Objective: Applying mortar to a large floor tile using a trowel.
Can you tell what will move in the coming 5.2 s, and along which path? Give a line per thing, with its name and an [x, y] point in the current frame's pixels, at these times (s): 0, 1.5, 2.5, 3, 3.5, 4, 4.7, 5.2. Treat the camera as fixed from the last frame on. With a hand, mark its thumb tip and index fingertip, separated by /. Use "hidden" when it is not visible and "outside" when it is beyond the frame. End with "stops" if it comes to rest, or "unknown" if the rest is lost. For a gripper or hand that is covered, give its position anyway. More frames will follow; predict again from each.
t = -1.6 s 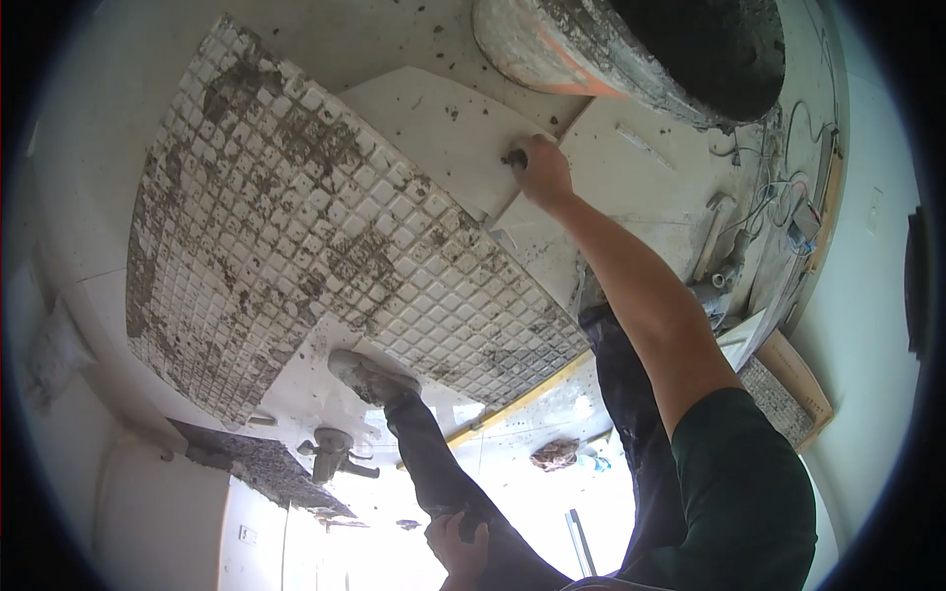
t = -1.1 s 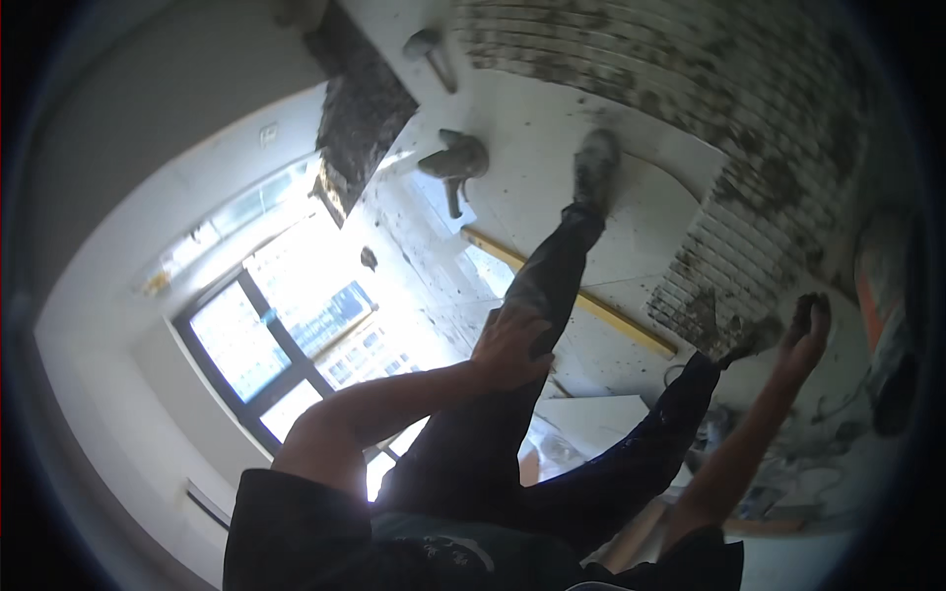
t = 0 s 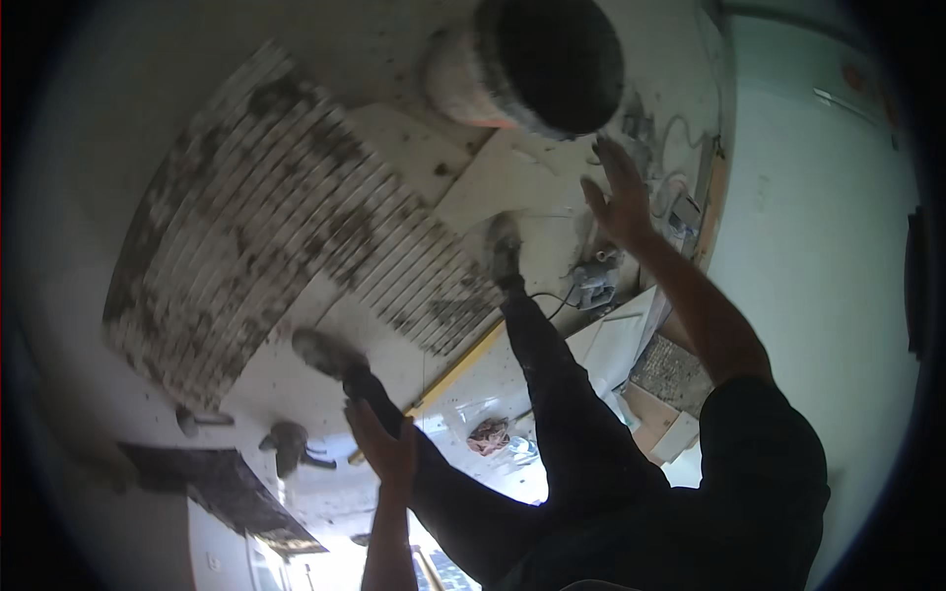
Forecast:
flat steel trowel: hidden hidden hidden hidden hidden [503, 62] [306, 199] [320, 213]
left hand: [412, 421]/[361, 398] [305, 212]/[267, 149] [293, 217]/[260, 151] [298, 217]/[266, 150] [301, 218]/[262, 152] [315, 210]/[274, 147] [368, 434]/[330, 412] [404, 446]/[359, 423]
right hand: [581, 184]/[592, 151] [536, 83]/[537, 84] [504, 91]/[504, 92] [472, 92]/[475, 95] [466, 93]/[465, 92] [535, 76]/[537, 71] [323, 237]/[337, 218] [343, 263]/[359, 241]

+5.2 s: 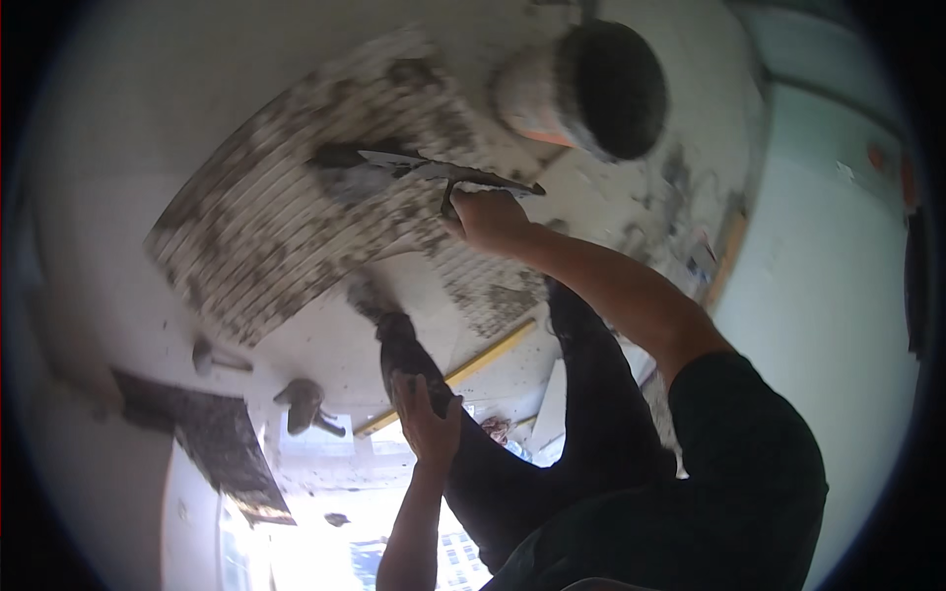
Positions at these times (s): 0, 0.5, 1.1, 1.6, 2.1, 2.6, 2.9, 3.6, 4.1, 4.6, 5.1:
flat steel trowel: [448, 176] [635, 75] hidden hidden hidden [592, 92] [623, 104] [429, 188] [655, 124] [600, 79] hidden
left hand: [462, 400]/[424, 372] [572, 46]/[537, 43] [578, 51]/[537, 44] [570, 48]/[531, 46] [566, 47]/[526, 46] [568, 38]/[524, 34] [464, 239]/[436, 234] [404, 357]/[384, 349] [508, 214]/[481, 206] [565, 43]/[536, 43] [563, 44]/[530, 45]
right hand: [458, 223]/[474, 209] [621, 103]/[622, 104] [593, 112]/[598, 112] [577, 112]/[580, 117] [559, 97]/[560, 104] [603, 94]/[610, 109] [652, 107]/[658, 115] [421, 222]/[430, 207] [640, 160]/[651, 158] [573, 82]/[570, 84] [552, 88]/[552, 87]

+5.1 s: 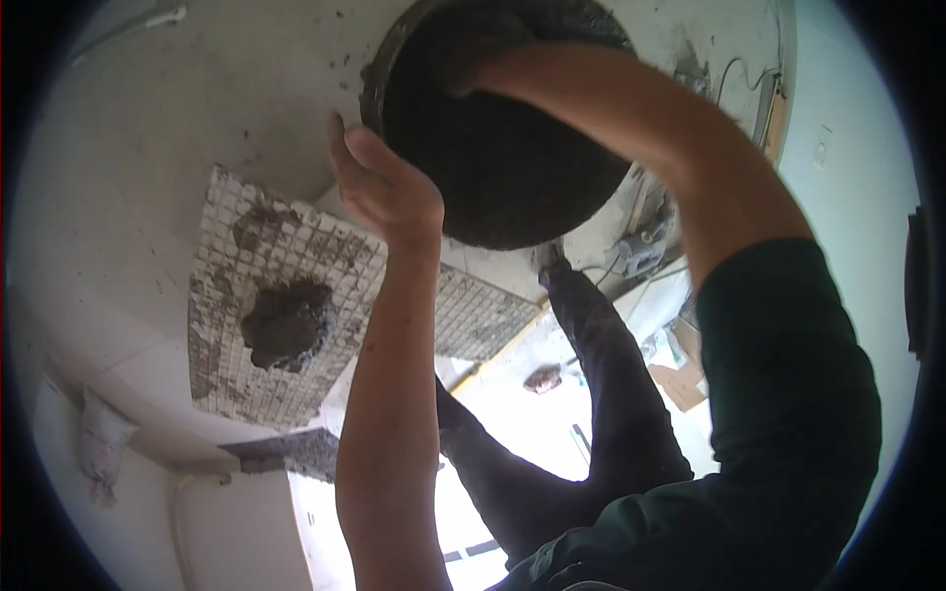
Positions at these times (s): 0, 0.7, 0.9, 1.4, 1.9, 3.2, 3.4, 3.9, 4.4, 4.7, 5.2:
flat steel trowel: hidden hidden hidden [500, 126] [395, 347] [341, 366] [326, 359] [322, 379] [345, 350] [303, 398] [312, 409]
large grid-backed floor tile: [281, 303] [281, 303] [281, 303] [281, 303] [281, 303] [281, 303] [285, 306] [289, 311] [292, 311] [287, 329] [291, 316]
left hand: [354, 122]/[332, 117] [343, 131]/[329, 121] [354, 124]/[331, 117] [328, 136]/[314, 132] [421, 425]/[414, 421] [287, 414]/[279, 415] [266, 405]/[272, 391] [261, 411]/[268, 398] [261, 408]/[269, 393] [265, 414]/[273, 400] [266, 404]/[277, 391]
right hand: [445, 79]/[448, 70] [435, 102]/[442, 106] [450, 91]/[454, 101] [526, 107]/[545, 130] [404, 379]/[397, 361] [347, 366]/[357, 376] [327, 353]/[334, 367] [318, 386]/[331, 364] [356, 345]/[366, 363] [299, 393]/[313, 392] [316, 419]/[329, 409]

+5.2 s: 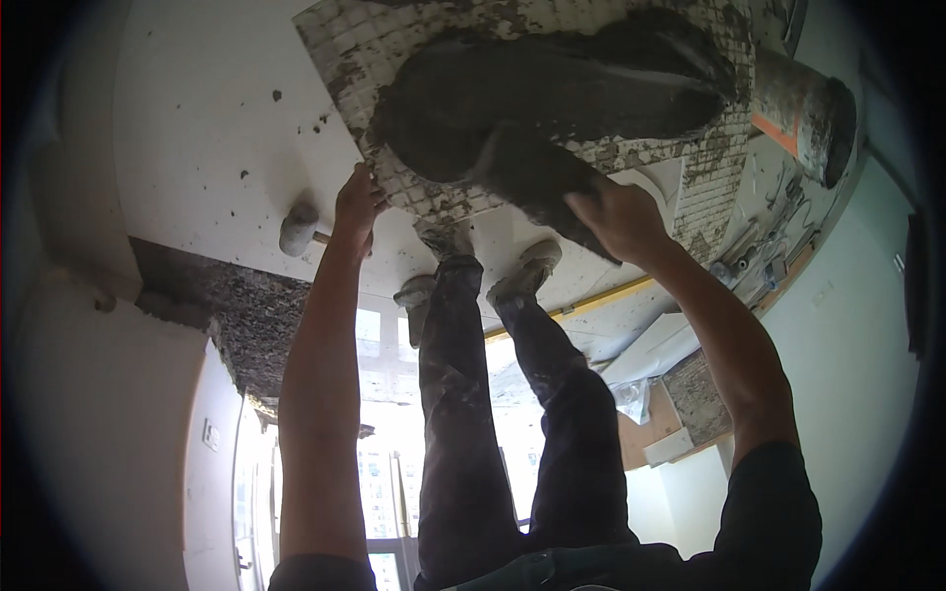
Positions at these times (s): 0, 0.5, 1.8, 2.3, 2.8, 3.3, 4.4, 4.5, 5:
flat steel trowel: [550, 185] [602, 120] [494, 152] [506, 223] [453, 110] [425, 30] [366, 179] [403, 199] [563, 209]
large grid-backed floor tile: [532, 86] [527, 89] [515, 55] [529, 87] [534, 48] [546, 60] [545, 61] [538, 58] [520, 75]
left hand: [350, 168]/[372, 170] [349, 168]/[366, 168] [354, 160]/[375, 155] [353, 159]/[377, 156] [362, 162]/[384, 158] [367, 166]/[391, 160] [338, 237]/[375, 208] [322, 231]/[359, 201] [325, 179]/[369, 173]
right hand: [564, 197]/[587, 198] [628, 102]/[610, 128] [476, 142]/[519, 132] [512, 219]/[541, 212] [487, 150]/[498, 121] [436, 44]/[483, 41] [361, 179]/[413, 197] [404, 199]/[451, 207] [540, 245]/[570, 244]

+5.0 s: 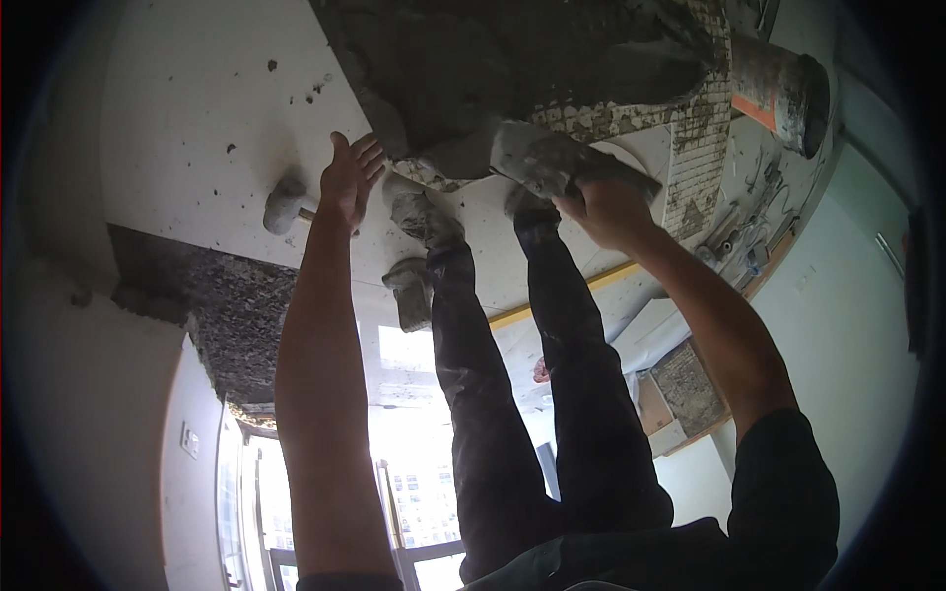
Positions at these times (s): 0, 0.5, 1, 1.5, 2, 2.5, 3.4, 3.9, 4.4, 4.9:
flat steel trowel: [573, 165] [556, 165] [571, 112] [694, 45] [716, 77] [713, 63] [688, 12] [565, 32] [694, 8] [717, 6]
large grid-backed floor tile: [525, 52] [519, 64] [532, 48] [525, 57] [512, 50] [495, 45] [508, 59] [524, 52] [532, 51] [526, 58]
left hand: [332, 132]/[373, 136] [329, 129]/[360, 140] [336, 139]/[357, 140] [341, 136]/[338, 155] [326, 141]/[330, 159] [296, 152]/[312, 166] [323, 158]/[345, 178] [330, 153]/[351, 176] [337, 162]/[358, 181] [326, 169]/[334, 192]
right hand: [553, 199]/[580, 203] [567, 196]/[566, 194] [566, 152]/[578, 149] [694, 58]/[698, 59] [715, 96]/[718, 103] [720, 53]/[707, 74] [698, 10]/[689, 25] [565, 55]/[573, 63] [693, 25]/[704, 28] [725, 6]/[730, 21]

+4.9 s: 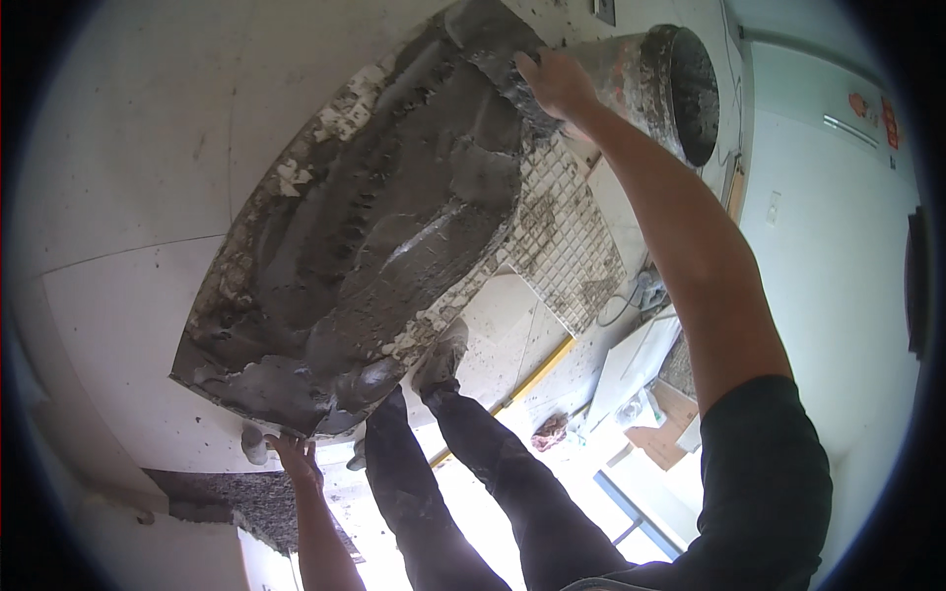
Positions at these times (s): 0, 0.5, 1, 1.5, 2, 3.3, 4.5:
flat steel trowel: [510, 62] [525, 71] [384, 90] [506, 67] [472, 108] [341, 195] [229, 286]
large grid-backed floor tile: [370, 229] [377, 227] [370, 230] [370, 232] hidden [370, 253] [361, 257]
right hand: [517, 59]/[539, 64] [548, 45]/[551, 78] [395, 84]/[411, 106] [509, 63]/[530, 54] [493, 87]/[491, 117] [359, 182]/[369, 217] [238, 326]/[261, 302]

